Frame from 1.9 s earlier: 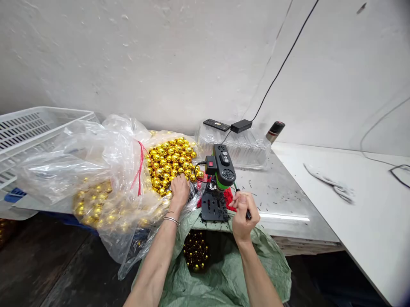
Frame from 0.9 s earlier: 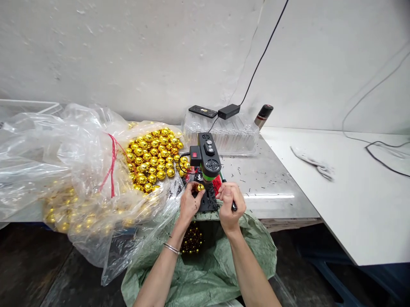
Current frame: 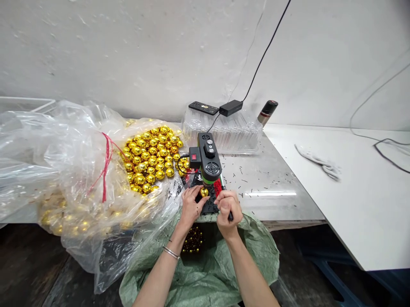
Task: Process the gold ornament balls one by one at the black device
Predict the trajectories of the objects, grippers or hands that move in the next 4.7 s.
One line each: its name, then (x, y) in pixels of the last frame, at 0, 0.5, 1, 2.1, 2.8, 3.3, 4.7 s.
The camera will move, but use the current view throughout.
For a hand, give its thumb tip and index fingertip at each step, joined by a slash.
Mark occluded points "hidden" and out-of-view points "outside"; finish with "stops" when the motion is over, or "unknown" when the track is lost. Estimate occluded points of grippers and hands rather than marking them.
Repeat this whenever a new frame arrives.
black drill press lever: (230, 216) (224, 215) (238, 208) (233, 212) (234, 212) (233, 214) (230, 216)
gold ornament ball: (204, 192) (204, 192) (201, 205) hidden hidden hidden hidden
gold ornament ball: hidden hidden hidden (178, 178) (201, 190) (204, 191) (204, 192)
left hand: (205, 195)/(204, 187) (206, 195)/(204, 187) (202, 209)/(200, 198) (185, 177)/(180, 171) (202, 194)/(200, 186) (205, 194)/(203, 186) (206, 195)/(204, 187)
right hand: (224, 201)/(217, 208) (220, 207)/(214, 211) (229, 190)/(223, 203) (227, 195)/(219, 205) (226, 195)/(219, 206) (226, 197)/(218, 206) (226, 201)/(219, 209)

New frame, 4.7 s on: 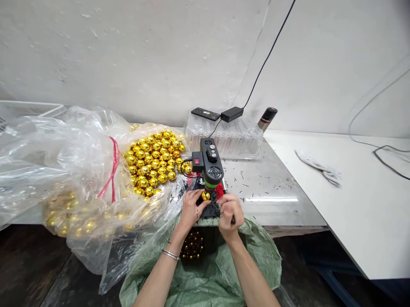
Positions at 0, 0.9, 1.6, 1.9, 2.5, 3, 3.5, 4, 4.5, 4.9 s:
black drill press lever: (233, 218) (237, 215) (236, 215) (236, 216) (229, 219) (224, 220) (241, 211) (238, 214) stops
gold ornament ball: hidden (171, 170) (203, 194) (204, 195) (206, 196) (205, 196) (205, 214) hidden hidden hidden
gold ornament ball: hidden hidden hidden hidden hidden hidden hidden hidden (192, 191) (204, 196)
left hand: (208, 198)/(205, 190) (177, 181)/(179, 173) (206, 197)/(203, 189) (206, 199)/(204, 191) (208, 199)/(206, 191) (208, 198)/(206, 191) (205, 217)/(203, 203) (170, 176)/(171, 173) (194, 191)/(193, 186) (206, 198)/(204, 191)
right hand: (228, 203)/(221, 212) (229, 197)/(222, 207) (229, 198)/(221, 208) (229, 198)/(220, 208) (225, 207)/(219, 213) (222, 210)/(215, 214) (231, 193)/(224, 204) (229, 197)/(221, 206) stops

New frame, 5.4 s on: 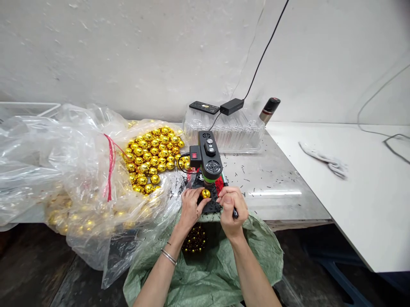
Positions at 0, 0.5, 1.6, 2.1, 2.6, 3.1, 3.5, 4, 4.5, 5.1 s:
black drill press lever: (235, 213) (231, 216) (238, 208) (236, 211) (235, 211) (235, 211) (238, 209) (231, 215) (227, 216) (240, 204)
gold ornament ball: (206, 194) (206, 191) (205, 214) hidden hidden hidden hidden hidden hidden hidden
gold ornament ball: hidden hidden hidden hidden (186, 188) (193, 192) (203, 190) (206, 191) (206, 191) (205, 205)
left hand: (207, 196)/(205, 189) (206, 194)/(204, 187) (208, 214)/(202, 199) (165, 175)/(166, 174) (186, 186)/(187, 183) (193, 187)/(194, 187) (205, 193)/(202, 186) (206, 195)/(204, 187) (206, 195)/(204, 187) (208, 209)/(204, 196)
right hand: (227, 196)/(219, 206) (224, 202)/(217, 208) (229, 190)/(222, 201) (228, 194)/(219, 203) (228, 194)/(219, 204) (227, 194)/(220, 205) (228, 190)/(222, 201) (225, 201)/(218, 208) (225, 206)/(217, 209) (230, 187)/(223, 198)

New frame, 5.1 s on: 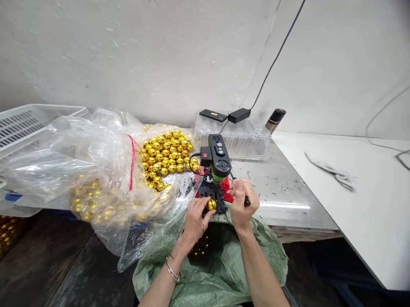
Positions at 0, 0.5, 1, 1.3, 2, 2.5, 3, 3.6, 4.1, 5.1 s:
black drill press lever: (247, 201) (242, 208) (241, 209) (241, 210) (242, 210) (234, 215) (237, 214) (243, 208) stops
gold ornament ball: hidden hidden (175, 182) (190, 185) (213, 191) (213, 190) (213, 191) (200, 242) hidden hidden
gold ornament ball: hidden hidden hidden hidden hidden hidden hidden hidden (172, 180) (208, 191)
left hand: (214, 209)/(211, 197) (169, 190)/(173, 187) (181, 183)/(179, 176) (194, 186)/(192, 177) (213, 195)/(211, 188) (214, 196)/(212, 188) (214, 195)/(212, 188) (175, 191)/(178, 182) (178, 178)/(176, 174) (212, 192)/(208, 185)
right hand: (238, 185)/(230, 196) (236, 191)/(227, 199) (235, 193)/(227, 201) (234, 194)/(226, 202) (234, 195)/(227, 203) (231, 204)/(224, 209) (233, 201)/(226, 207) (237, 191)/(228, 200) stops

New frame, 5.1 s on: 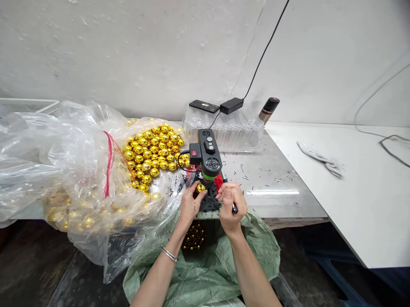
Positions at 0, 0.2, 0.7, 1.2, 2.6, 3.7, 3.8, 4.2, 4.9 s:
black drill press lever: (234, 208) (233, 209) (231, 212) (222, 213) (235, 208) (234, 209) (233, 210) (228, 214) (235, 207)
gold ornament ball: hidden hidden hidden hidden (175, 169) (204, 189) stops
left hand: (204, 189)/(200, 182) (206, 191)/(204, 183) (208, 193)/(205, 185) (208, 193)/(206, 186) (179, 172)/(178, 167) (205, 191)/(204, 184) (206, 191)/(204, 184) stops
right hand: (226, 192)/(219, 201) (226, 192)/(218, 201) (224, 199)/(217, 205) (221, 204)/(214, 209) (228, 191)/(220, 202) (226, 192)/(218, 201) (226, 193)/(218, 201) (223, 202)/(216, 207) (229, 191)/(221, 200)

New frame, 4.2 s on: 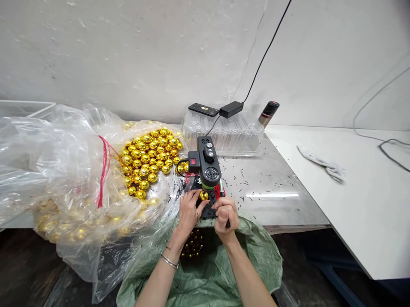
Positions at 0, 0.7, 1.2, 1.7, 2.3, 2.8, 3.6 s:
black drill press lever: (228, 223) (236, 217) (236, 218) (236, 219) (234, 219) (233, 219) (227, 222)
gold ornament ball: (204, 195) (201, 198) (184, 274) hidden hidden hidden hidden
gold ornament ball: hidden hidden hidden hidden (193, 193) (203, 196) (204, 195)
left hand: (205, 198)/(203, 191) (204, 200)/(202, 193) (153, 202)/(158, 193) (165, 197)/(163, 194) (198, 194)/(196, 187) (206, 200)/(205, 190) (206, 198)/(205, 190)
right hand: (224, 211)/(216, 216) (230, 200)/(221, 209) (228, 199)/(219, 208) (228, 200)/(219, 209) (227, 201)/(218, 210) (227, 202)/(218, 211) (223, 211)/(216, 215)

